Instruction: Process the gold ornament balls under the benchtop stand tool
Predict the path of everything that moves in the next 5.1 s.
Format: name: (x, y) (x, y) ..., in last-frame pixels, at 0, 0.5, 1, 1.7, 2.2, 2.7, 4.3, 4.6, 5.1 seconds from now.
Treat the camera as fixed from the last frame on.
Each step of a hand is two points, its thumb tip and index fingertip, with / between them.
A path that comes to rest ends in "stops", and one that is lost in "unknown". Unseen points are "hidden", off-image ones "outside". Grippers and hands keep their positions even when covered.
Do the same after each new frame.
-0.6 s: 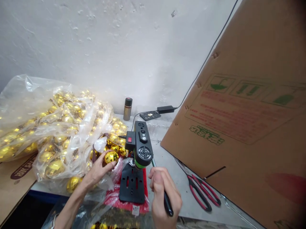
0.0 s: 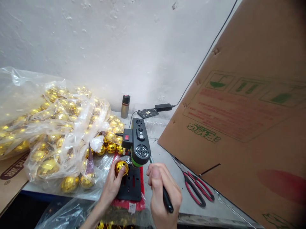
drill press lever with black grip: (166, 198) (166, 201) (162, 208) (156, 207) (156, 208) (156, 208) (160, 205) (164, 200) (165, 198)
gold faceted ornament ball: (121, 169) (129, 178) (131, 177) (131, 177) (132, 177) (132, 177) hidden hidden hidden
gold faceted ornament ball: (120, 149) (120, 149) (120, 149) (120, 149) (120, 149) (120, 149) (121, 150) (117, 170) (127, 176)
left hand: (122, 165)/(121, 160) (130, 183)/(128, 169) (134, 182)/(132, 172) (134, 183)/(132, 173) (134, 183)/(133, 171) (134, 182)/(133, 170) (125, 150)/(124, 148) (114, 163)/(118, 161) (129, 179)/(128, 167)
right hand: (155, 169)/(147, 185) (155, 172)/(148, 186) (152, 179)/(144, 188) (152, 185)/(142, 195) (152, 185)/(143, 195) (152, 185)/(143, 195) (153, 177)/(144, 189) (154, 172)/(146, 186) (155, 170)/(147, 185)

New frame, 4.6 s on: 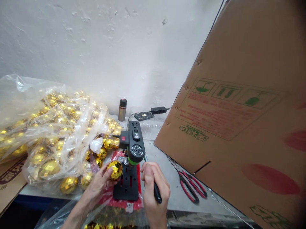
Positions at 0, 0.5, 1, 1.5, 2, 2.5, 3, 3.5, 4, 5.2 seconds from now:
drill press lever with black grip: (156, 191) (157, 189) (158, 192) (159, 187) (158, 191) (151, 203) (151, 203) (150, 202) (141, 200) (154, 196)
gold faceted ornament ball: (115, 170) (125, 176) (124, 174) (123, 173) (128, 176) (128, 177) (128, 177) (128, 177) (127, 177) hidden
left hand: (112, 164)/(116, 162) (127, 180)/(126, 168) (125, 178)/(125, 168) (124, 174)/(124, 167) (130, 180)/(129, 171) (130, 182)/(129, 173) (131, 183)/(130, 171) (131, 182)/(130, 171) (131, 181)/(130, 170) (109, 158)/(107, 148)
right hand: (149, 167)/(141, 181) (149, 165)/(142, 179) (148, 167)/(143, 180) (149, 163)/(146, 180) (149, 166)/(144, 180) (147, 182)/(137, 190) (146, 182)/(137, 190) (148, 180)/(137, 189) (142, 186)/(134, 190) (147, 172)/(139, 182)

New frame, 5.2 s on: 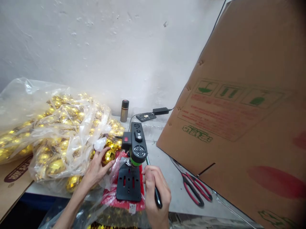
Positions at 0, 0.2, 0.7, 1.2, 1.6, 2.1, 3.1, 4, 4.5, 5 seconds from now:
drill press lever with black grip: (157, 196) (160, 189) (159, 192) (160, 194) (160, 192) (160, 195) (154, 201) (160, 190) (156, 196) (162, 192)
gold faceted ornament ball: (109, 156) (118, 170) (127, 174) (126, 172) (126, 172) (129, 177) (131, 179) (127, 189) hidden hidden
gold faceted ornament ball: (111, 149) (111, 149) (111, 149) (111, 149) (111, 149) (111, 149) (111, 149) (111, 149) (113, 149) (116, 162)
left hand: (112, 159)/(110, 148) (119, 172)/(118, 160) (128, 179)/(127, 167) (128, 177)/(125, 164) (127, 176)/(125, 165) (128, 183)/(128, 169) (131, 187)/(130, 173) (126, 195)/(127, 179) (114, 153)/(111, 147) (119, 165)/(118, 155)
right hand: (150, 172)/(142, 182) (151, 166)/(146, 180) (150, 168)/(145, 180) (150, 169)/(144, 180) (151, 168)/(145, 181) (150, 170)/(144, 181) (150, 182)/(140, 192) (153, 166)/(145, 181) (151, 173)/(141, 188) (152, 167)/(146, 181)

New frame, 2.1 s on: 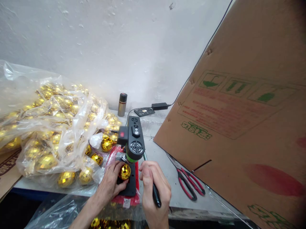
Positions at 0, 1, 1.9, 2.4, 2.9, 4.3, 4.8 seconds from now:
drill press lever with black grip: (156, 195) (149, 199) (156, 190) (152, 195) (158, 191) (149, 201) (149, 202)
gold faceted ornament ball: (125, 172) (126, 172) (121, 182) hidden hidden hidden hidden
gold faceted ornament ball: (107, 145) (107, 145) (107, 145) (108, 144) (111, 159) (126, 171) (125, 172)
left hand: (123, 178)/(124, 164) (127, 182)/(126, 167) (121, 188)/(123, 173) (110, 147)/(108, 142) (114, 160)/(114, 150) (128, 178)/(125, 165) (128, 178)/(126, 165)
right hand: (146, 168)/(139, 180) (145, 179)/(135, 188) (150, 163)/(140, 179) (147, 170)/(136, 186) (149, 165)/(141, 179) (145, 176)/(136, 186) (145, 179)/(135, 187)

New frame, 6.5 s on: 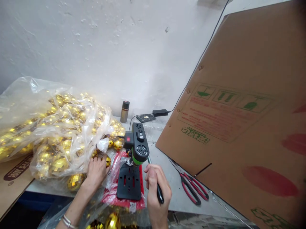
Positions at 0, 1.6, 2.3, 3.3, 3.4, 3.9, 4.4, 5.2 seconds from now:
drill press lever with black grip: (159, 192) (163, 187) (162, 190) (155, 200) (155, 200) (150, 199) (164, 186) (161, 193)
gold faceted ornament ball: (106, 162) hidden (131, 176) (132, 176) (131, 176) (132, 176) (131, 183) hidden
right hand: (152, 170)/(144, 178) (154, 164)/(147, 177) (153, 167)/(147, 178) (151, 178)/(143, 186) (151, 177)/(143, 186) (148, 182)/(140, 188) (155, 165)/(147, 176) (153, 170)/(146, 181)

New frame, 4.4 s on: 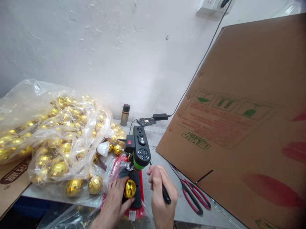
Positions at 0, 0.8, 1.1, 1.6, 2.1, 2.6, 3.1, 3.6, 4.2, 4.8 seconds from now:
drill press lever with black grip: (165, 193) (161, 200) (165, 192) (165, 194) (164, 197) (156, 207) (156, 208) (155, 208) (145, 205) (158, 203)
gold faceted ornament ball: (118, 149) (120, 152) (124, 173) (130, 184) (133, 180) (132, 180) (131, 180) (131, 180) (131, 180) (121, 218)
left hand: (128, 199)/(128, 180) (122, 153)/(120, 149) (123, 172)/(120, 165) (129, 189)/(127, 175) (132, 187)/(131, 175) (131, 187)/(129, 178) (132, 188)/(130, 178) (133, 188)/(131, 176) (133, 187)/(131, 177) (111, 175)/(112, 166)
right hand: (155, 171)/(147, 182) (153, 176)/(146, 187) (156, 167)/(150, 183) (156, 170)/(149, 184) (154, 172)/(148, 184) (153, 184)/(143, 193) (153, 185)/(143, 194) (152, 184)/(143, 194) (147, 191)/(138, 196) (152, 180)/(144, 191)

